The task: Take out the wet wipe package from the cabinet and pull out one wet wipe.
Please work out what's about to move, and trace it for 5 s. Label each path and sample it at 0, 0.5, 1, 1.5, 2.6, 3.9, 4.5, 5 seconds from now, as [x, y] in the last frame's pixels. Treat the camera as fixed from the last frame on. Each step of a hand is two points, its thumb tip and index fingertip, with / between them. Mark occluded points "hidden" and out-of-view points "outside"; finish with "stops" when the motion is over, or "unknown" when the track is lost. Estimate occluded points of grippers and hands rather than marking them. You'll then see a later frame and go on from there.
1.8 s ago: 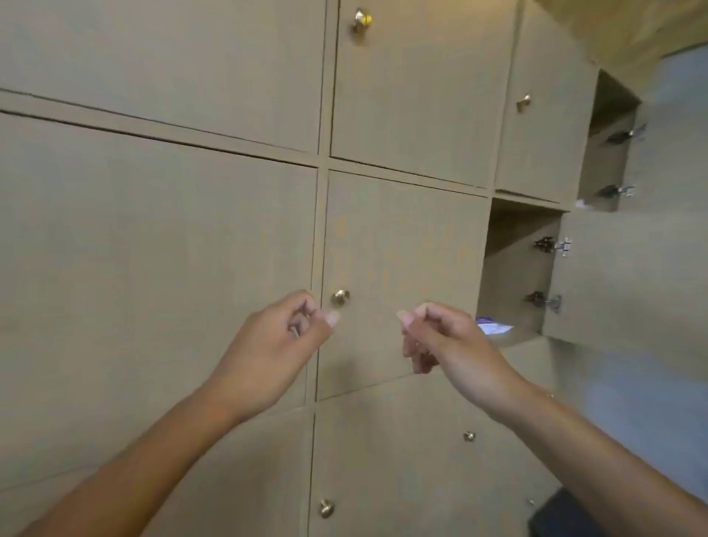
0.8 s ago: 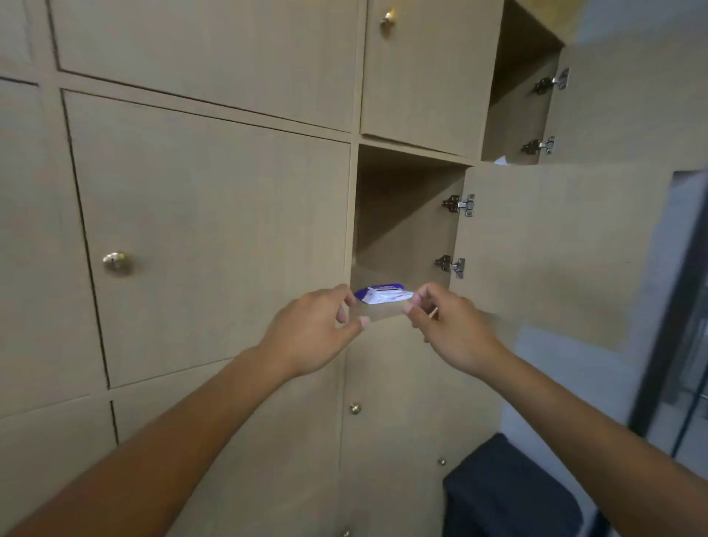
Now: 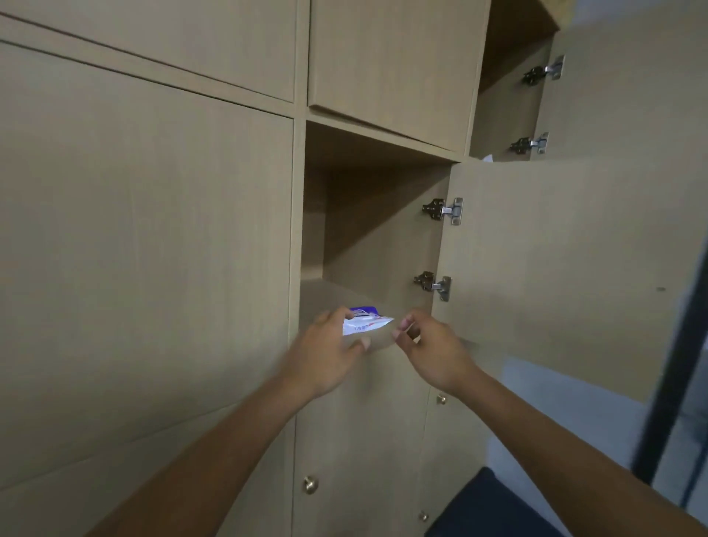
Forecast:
purple and white wet wipe package: [363, 321] [363, 321] [357, 319] [351, 322] stops
left hand: [364, 340]/[354, 321] [354, 319]/[338, 312] [354, 319]/[328, 304] [360, 325]/[340, 317] [356, 332]/[341, 311] [371, 312]/[365, 315] [353, 307]/[351, 307] [331, 312]/[329, 315]
right hand: [397, 330]/[402, 333] [384, 309]/[391, 316] [367, 306]/[366, 302] [358, 316]/[351, 313] [364, 307]/[362, 307] [365, 315]/[357, 310] [352, 313]/[355, 309] [354, 312]/[356, 309]

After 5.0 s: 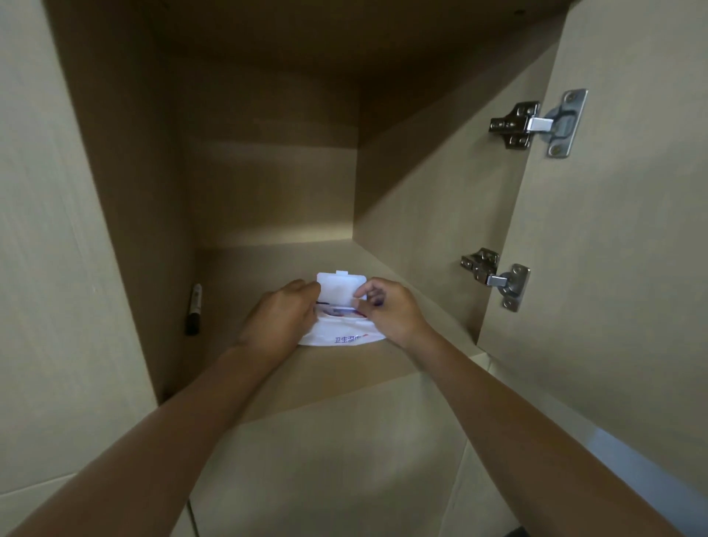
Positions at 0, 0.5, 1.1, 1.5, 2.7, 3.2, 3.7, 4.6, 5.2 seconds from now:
purple and white wet wipe package: [341, 324] [340, 326] [336, 326] [336, 326] [348, 325] [354, 323] stops
white wet wipe: hidden hidden hidden hidden [376, 291] [406, 292] [412, 303] [400, 306] [400, 305]
left hand: [305, 304]/[304, 309] [303, 309]/[305, 311] [302, 310]/[307, 310] [303, 309]/[307, 310] [306, 305]/[305, 310] [320, 302]/[310, 297] [328, 313]/[352, 313] [340, 309]/[345, 301] [345, 314]/[340, 318]
right hand: [354, 304]/[357, 300] [360, 297]/[357, 292] [343, 313]/[340, 310] [354, 313]/[344, 313] [408, 278]/[402, 280] [423, 279]/[416, 275] [409, 283]/[403, 280] [391, 272]/[389, 275] [403, 279]/[398, 277]

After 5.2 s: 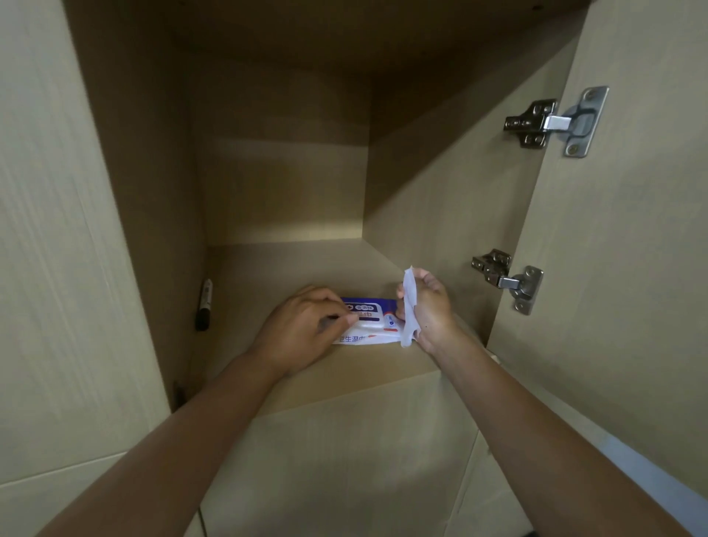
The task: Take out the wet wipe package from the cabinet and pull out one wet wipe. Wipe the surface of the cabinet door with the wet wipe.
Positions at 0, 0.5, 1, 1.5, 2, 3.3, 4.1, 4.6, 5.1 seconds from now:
purple and white wet wipe package: [367, 321] [351, 329] [351, 329] [351, 329] [351, 329] hidden hidden hidden hidden
white wet wipe: [409, 306] [394, 295] [343, 313] [228, 373] hidden hidden hidden hidden hidden
left hand: [353, 313]/[348, 317] [339, 283]/[340, 298] [314, 274]/[309, 293] [209, 290]/[224, 301] unknown
right hand: [413, 280]/[408, 277] [389, 269]/[377, 257] [332, 300]/[332, 268] [241, 337]/[214, 326] unknown

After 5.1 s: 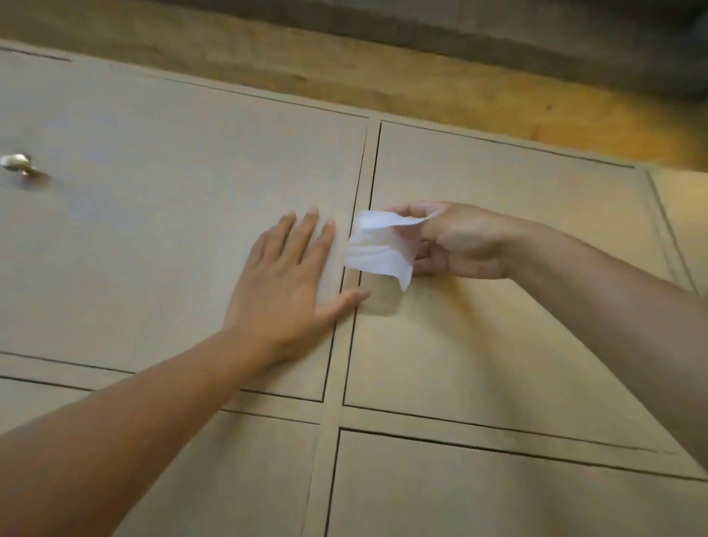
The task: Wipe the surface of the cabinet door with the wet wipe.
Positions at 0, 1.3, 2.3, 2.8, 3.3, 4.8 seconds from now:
white wet wipe: [384, 245] [387, 237] [370, 248] [374, 212] [372, 217] [564, 252]
left hand: [361, 285]/[330, 218] [361, 284]/[328, 217] [358, 281]/[328, 216] [357, 279]/[328, 217] [355, 277]/[328, 218] [492, 302]/[454, 245]
right hand: [392, 234]/[371, 224] [398, 225]/[380, 229] [396, 234]/[401, 232] [372, 200]/[390, 220] [374, 206]/[398, 225] [557, 231]/[557, 204]

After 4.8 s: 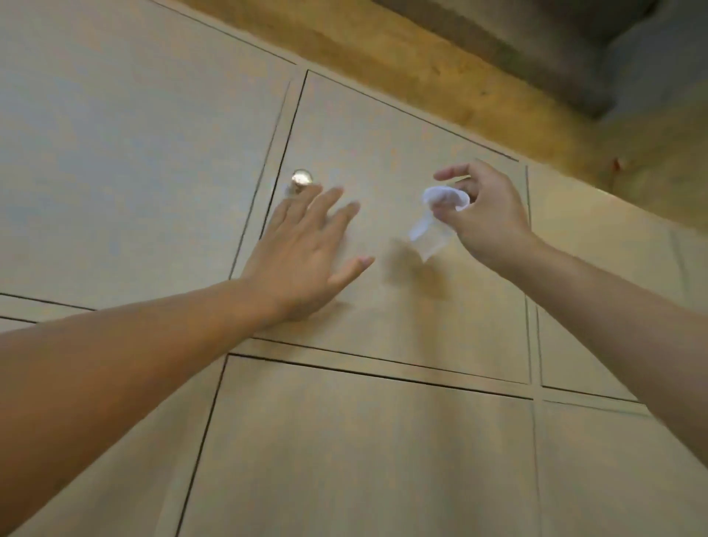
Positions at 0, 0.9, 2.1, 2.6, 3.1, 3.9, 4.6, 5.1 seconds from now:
white wet wipe: [436, 219] [579, 274] [556, 262] [549, 259] [560, 268] [557, 253] [540, 252] [543, 261]
left hand: [367, 253]/[350, 202] [519, 297]/[494, 250] [510, 302]/[495, 253] stops
right hand: [432, 200]/[436, 178] [580, 264]/[583, 250] [558, 260]/[550, 258] [553, 261]/[548, 257] [565, 272]/[551, 261] [569, 260]/[548, 252] [555, 248]/[556, 267] [544, 254]/[562, 260]

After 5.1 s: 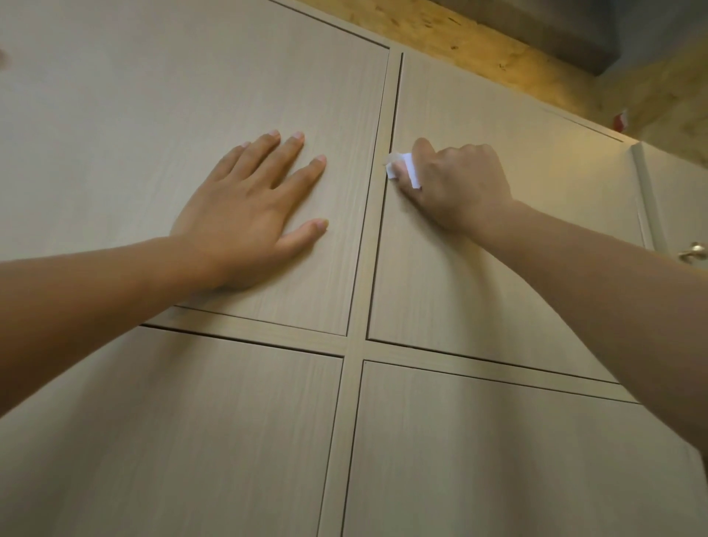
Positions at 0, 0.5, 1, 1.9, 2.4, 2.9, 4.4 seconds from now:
white wet wipe: [404, 169] [408, 154] [457, 167] [276, 277] outside outside outside
left hand: [321, 214]/[317, 152] [321, 214]/[317, 152] [321, 215]/[315, 154] [38, 316]/[78, 221] outside outside outside
right hand: [399, 156]/[432, 167] [425, 134]/[423, 175] [464, 161]/[469, 178] [280, 262]/[284, 281] outside outside outside

